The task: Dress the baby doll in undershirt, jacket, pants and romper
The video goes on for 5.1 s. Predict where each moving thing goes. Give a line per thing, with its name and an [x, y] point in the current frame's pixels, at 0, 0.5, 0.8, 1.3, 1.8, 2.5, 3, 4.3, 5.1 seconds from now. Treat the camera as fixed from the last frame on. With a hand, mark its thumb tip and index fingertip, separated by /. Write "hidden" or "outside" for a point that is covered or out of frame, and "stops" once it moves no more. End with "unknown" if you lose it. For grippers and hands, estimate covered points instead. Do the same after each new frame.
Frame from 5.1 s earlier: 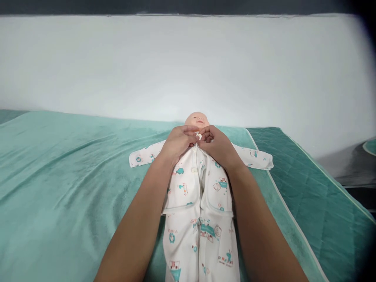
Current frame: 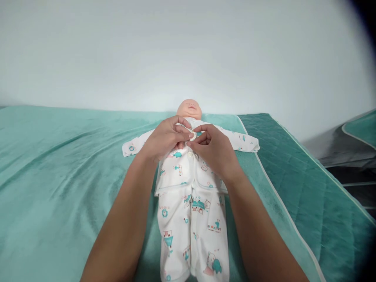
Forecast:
left hand: [197, 136]/[191, 130] [191, 142]/[190, 136] [189, 142]/[189, 139] [190, 137]/[189, 137] [192, 158]/[186, 160] [191, 154]/[189, 156] [190, 154]/[188, 156] [185, 159]/[184, 157] [133, 155]/[130, 139]
right hand: [191, 143]/[193, 133] [193, 152]/[198, 142] [198, 160]/[203, 160] [197, 151]/[199, 150] [200, 153]/[211, 165] [192, 150]/[198, 166] [195, 145]/[195, 156] [199, 147]/[201, 148] [230, 146]/[233, 135]

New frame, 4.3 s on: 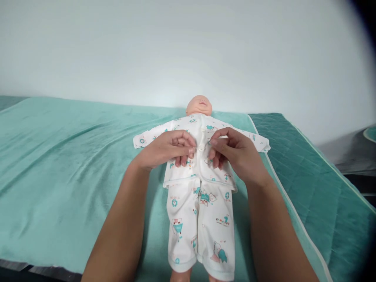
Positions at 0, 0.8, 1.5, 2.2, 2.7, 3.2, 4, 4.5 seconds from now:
left hand: [197, 152]/[195, 149] [143, 146]/[141, 131] [134, 143]/[137, 132] [165, 241]/[173, 230] [165, 275]/[171, 279] outside outside outside
right hand: [212, 140]/[213, 141] [240, 143]/[244, 132] [258, 153]/[259, 147] [229, 281]/[231, 255] outside outside/[229, 267] outside [255, 279]/[255, 279]

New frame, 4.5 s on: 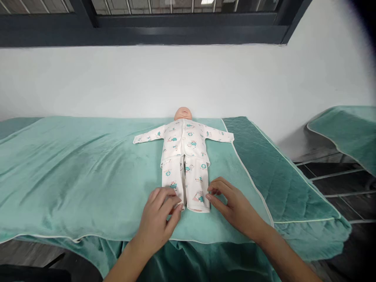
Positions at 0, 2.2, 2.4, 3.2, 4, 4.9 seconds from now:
cream patterned baby romper: hidden outside outside [190, 188] [260, 177] [260, 177]
left hand: [178, 206]/[182, 202] outside unknown
right hand: [210, 196]/[210, 197] [221, 180]/[220, 176] [222, 182]/[221, 177] [189, 209]/[194, 160] [213, 147]/[214, 133] [185, 121]/[183, 118]

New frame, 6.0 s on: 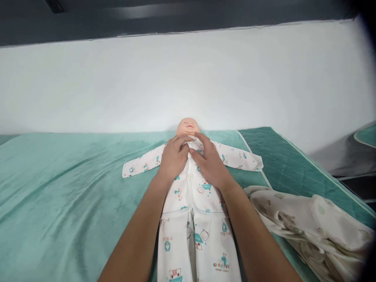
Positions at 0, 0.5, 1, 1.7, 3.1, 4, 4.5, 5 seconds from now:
left hand: [185, 145]/[196, 140] [185, 144]/[190, 140] [187, 144]/[193, 144] [186, 152]/[190, 154] [187, 161]/[189, 164] [186, 162]/[190, 158] [191, 179]/[193, 182] [190, 179]/[191, 184]
right hand: [193, 150]/[193, 135] [193, 150]/[191, 137] [193, 150]/[191, 139] [198, 154]/[195, 148] [194, 160]/[192, 162] [195, 164]/[197, 166] [197, 168]/[200, 168] [194, 178]/[196, 181]

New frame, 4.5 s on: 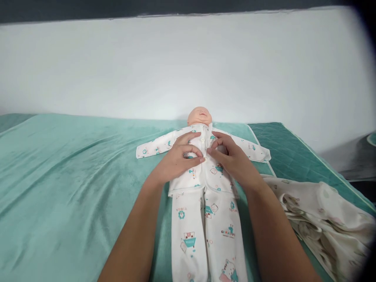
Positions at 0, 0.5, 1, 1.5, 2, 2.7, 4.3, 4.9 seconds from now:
white printed baby jacket: [203, 160] [203, 158] [203, 157] [203, 157] [181, 145] [174, 146] [168, 156] [168, 156]
left hand: [204, 158]/[206, 162] [204, 158]/[204, 163] [203, 159]/[208, 158] [201, 157]/[199, 157] [182, 138]/[180, 139] [178, 136]/[183, 130] unknown
right hand: [210, 149]/[212, 151] [207, 158]/[208, 162] [209, 157]/[207, 161] [211, 153]/[212, 157] [221, 141]/[222, 138] [223, 135]/[218, 130] unknown

